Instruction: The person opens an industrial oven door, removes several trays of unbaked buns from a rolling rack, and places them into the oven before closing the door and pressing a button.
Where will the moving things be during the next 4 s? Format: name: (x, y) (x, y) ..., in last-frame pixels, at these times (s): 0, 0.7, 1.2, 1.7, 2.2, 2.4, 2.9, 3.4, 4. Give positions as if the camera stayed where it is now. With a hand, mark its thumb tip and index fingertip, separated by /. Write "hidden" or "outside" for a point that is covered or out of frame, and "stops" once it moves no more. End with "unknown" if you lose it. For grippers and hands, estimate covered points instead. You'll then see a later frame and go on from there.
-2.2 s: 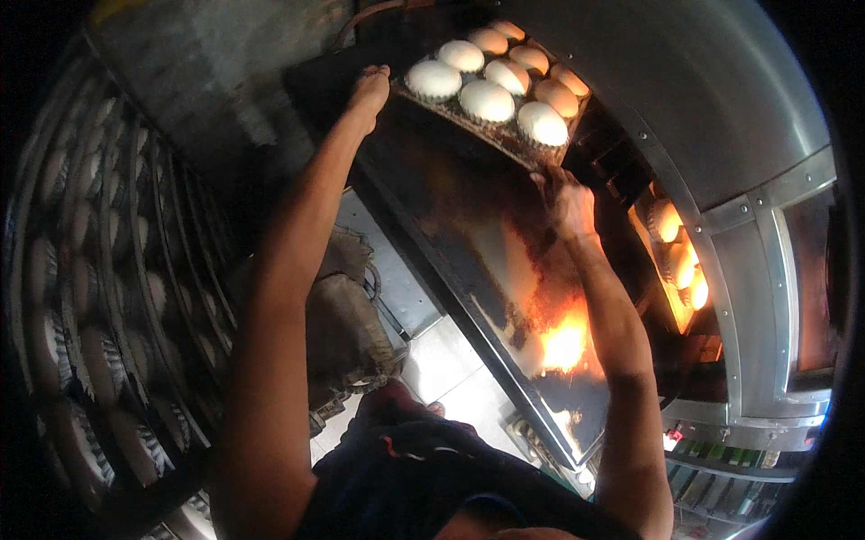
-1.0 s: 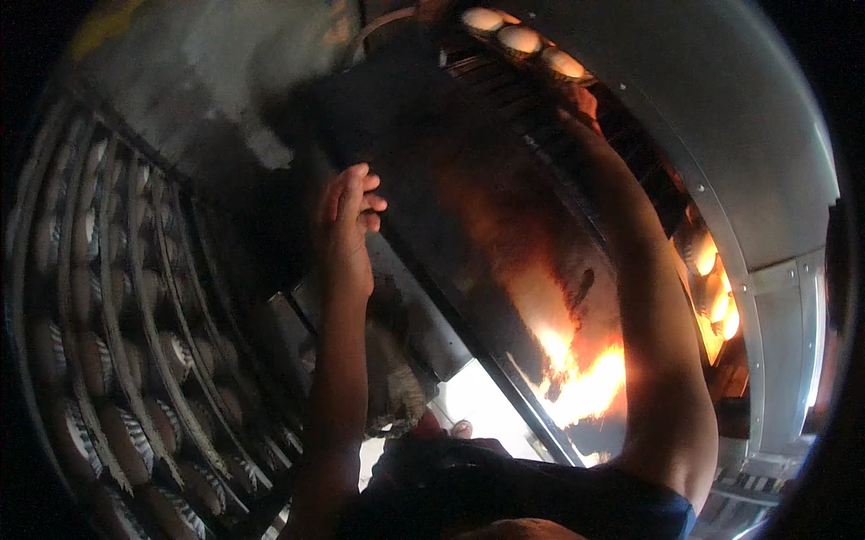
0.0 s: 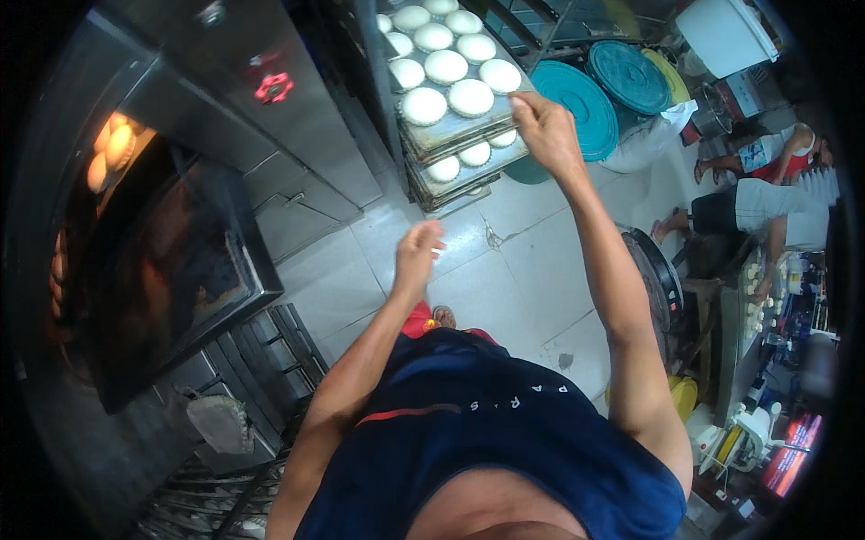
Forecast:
metal tray of unbaked buns: (449, 74) (526, 61) (522, 74) (491, 46) (522, 18) (534, 10) outside outside outside
left hand: (417, 193)/(422, 190) (435, 134)/(452, 131) (453, 145)/(465, 151) (448, 131)/(465, 144) (477, 100)/(464, 112) (463, 77)/(440, 87) (267, 6)/(267, 23) (204, 5)/(211, 19) outside
right hand: (494, 75)/(493, 72) (584, 98)/(579, 108) (591, 112)/(589, 123) (587, 84)/(587, 96) (557, 61)/(554, 72) (541, 43)/(537, 52) outside outside outside

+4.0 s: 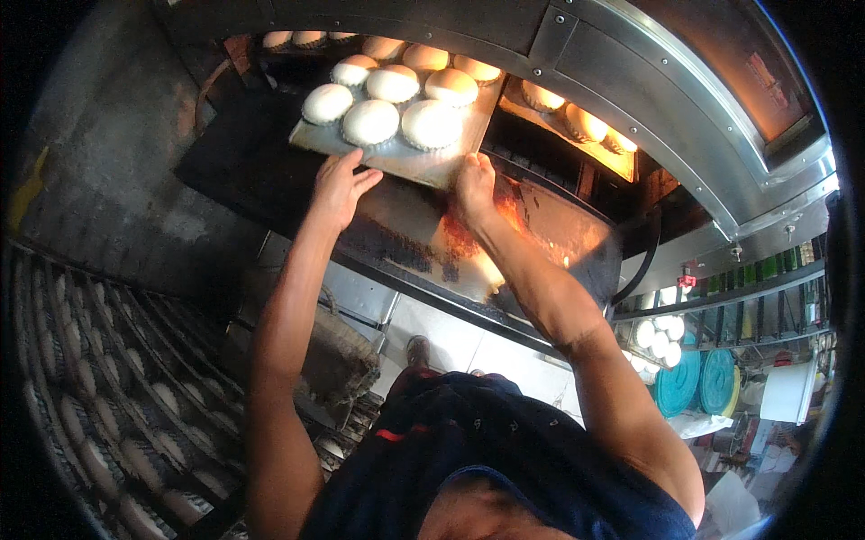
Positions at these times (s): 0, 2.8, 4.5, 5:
metal tray of unbaked buns: (401, 111) (733, 503) (733, 503) hidden
left hand: (363, 145)/(364, 147) (578, 444)/(583, 423) (569, 427)/(568, 411) (569, 429)/(567, 413)

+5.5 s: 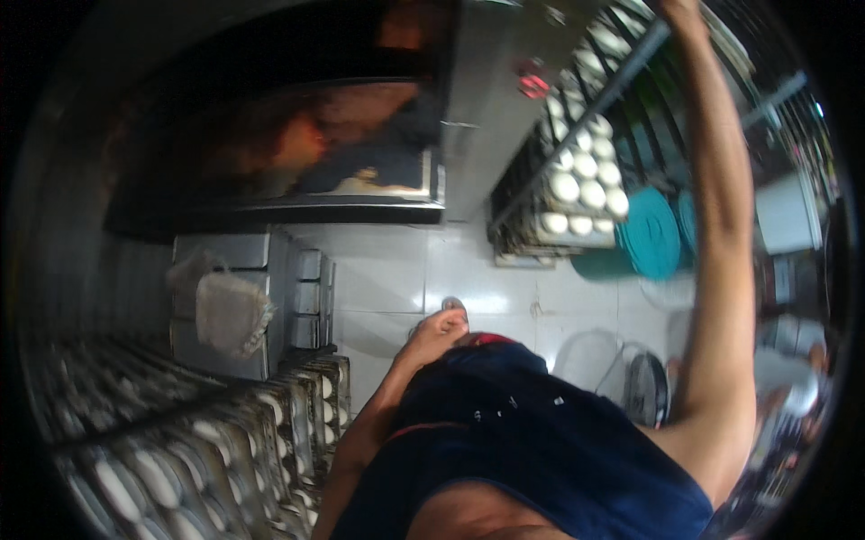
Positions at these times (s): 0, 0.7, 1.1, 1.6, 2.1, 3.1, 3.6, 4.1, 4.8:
metal tray of unbaked buns: (584, 173) (584, 173) (580, 162) (584, 192) (597, 251) (511, 372) (358, 156) (326, 84) (354, 45)
left hand: (466, 328)/(463, 314) (515, 272)/(510, 276) (523, 187)/(520, 190) (524, 213)/(524, 219) (535, 288)/(535, 298) (379, 458)/(398, 448) (236, 254)/(247, 245) (224, 130)/(242, 131) (298, 64)/(308, 72)

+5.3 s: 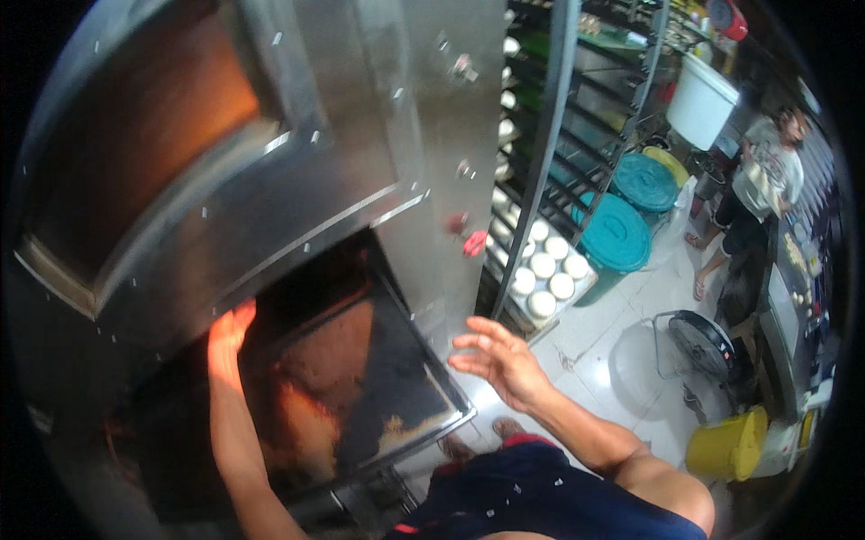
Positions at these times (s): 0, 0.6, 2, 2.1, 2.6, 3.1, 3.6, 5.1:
left hand: (232, 300)/(238, 298) (415, 385)/(400, 384) (654, 84)/(630, 29) (647, 80)/(615, 9) (585, 52)/outside (569, 52)/outside stops
right hand: (483, 337)/(471, 322) (627, 51)/(615, 48) outside outside outside outside outside outside

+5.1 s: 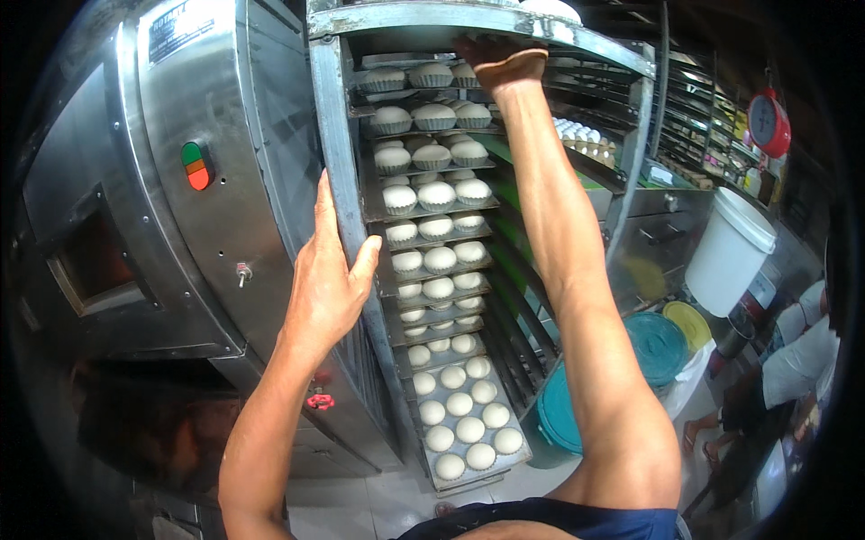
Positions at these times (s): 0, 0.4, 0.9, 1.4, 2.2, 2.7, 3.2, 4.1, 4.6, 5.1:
metal tray of unbaked buns: (493, 13) (514, 4) (538, 23) (549, 57) hidden hidden hidden outside (131, 458) (130, 398)
left hand: (373, 238)/(326, 175) (379, 232)/(330, 168) (349, 135)/(325, 103) outside unknown
right hand: (536, 14)/outside (566, 21)/(519, 3) (661, 32)/(628, 53) (672, 29)/(648, 22) unknown

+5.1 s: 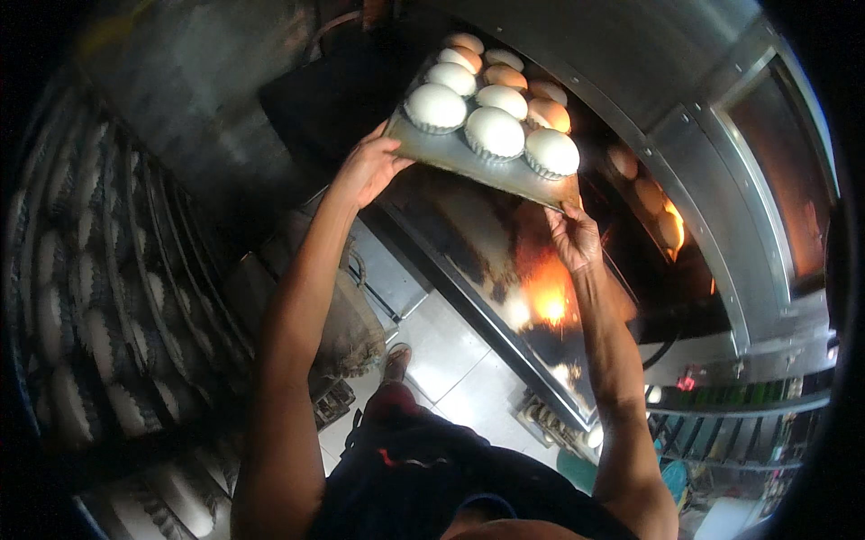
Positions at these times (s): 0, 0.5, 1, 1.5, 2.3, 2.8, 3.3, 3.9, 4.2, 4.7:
metal tray of unbaked buns: (493, 119) (464, 95) (419, 64) (433, 46) hidden hidden hidden hidden hidden hidden
left hand: (397, 140)/(411, 118) (396, 90)/(401, 89) (418, 81)/(416, 76) (397, 108)/(399, 90) (478, 165)/(506, 134) outside (567, 531)/(584, 518) (601, 485)/(604, 463) (602, 481)/(600, 462) (620, 473)/(620, 453)
right hand: (564, 204)/(560, 184) (510, 162)/(526, 149) (460, 110)/(472, 102) (458, 86)/(466, 82) (438, 119)/(451, 119) (659, 467)/(674, 446) (762, 460)/(760, 451) unknown

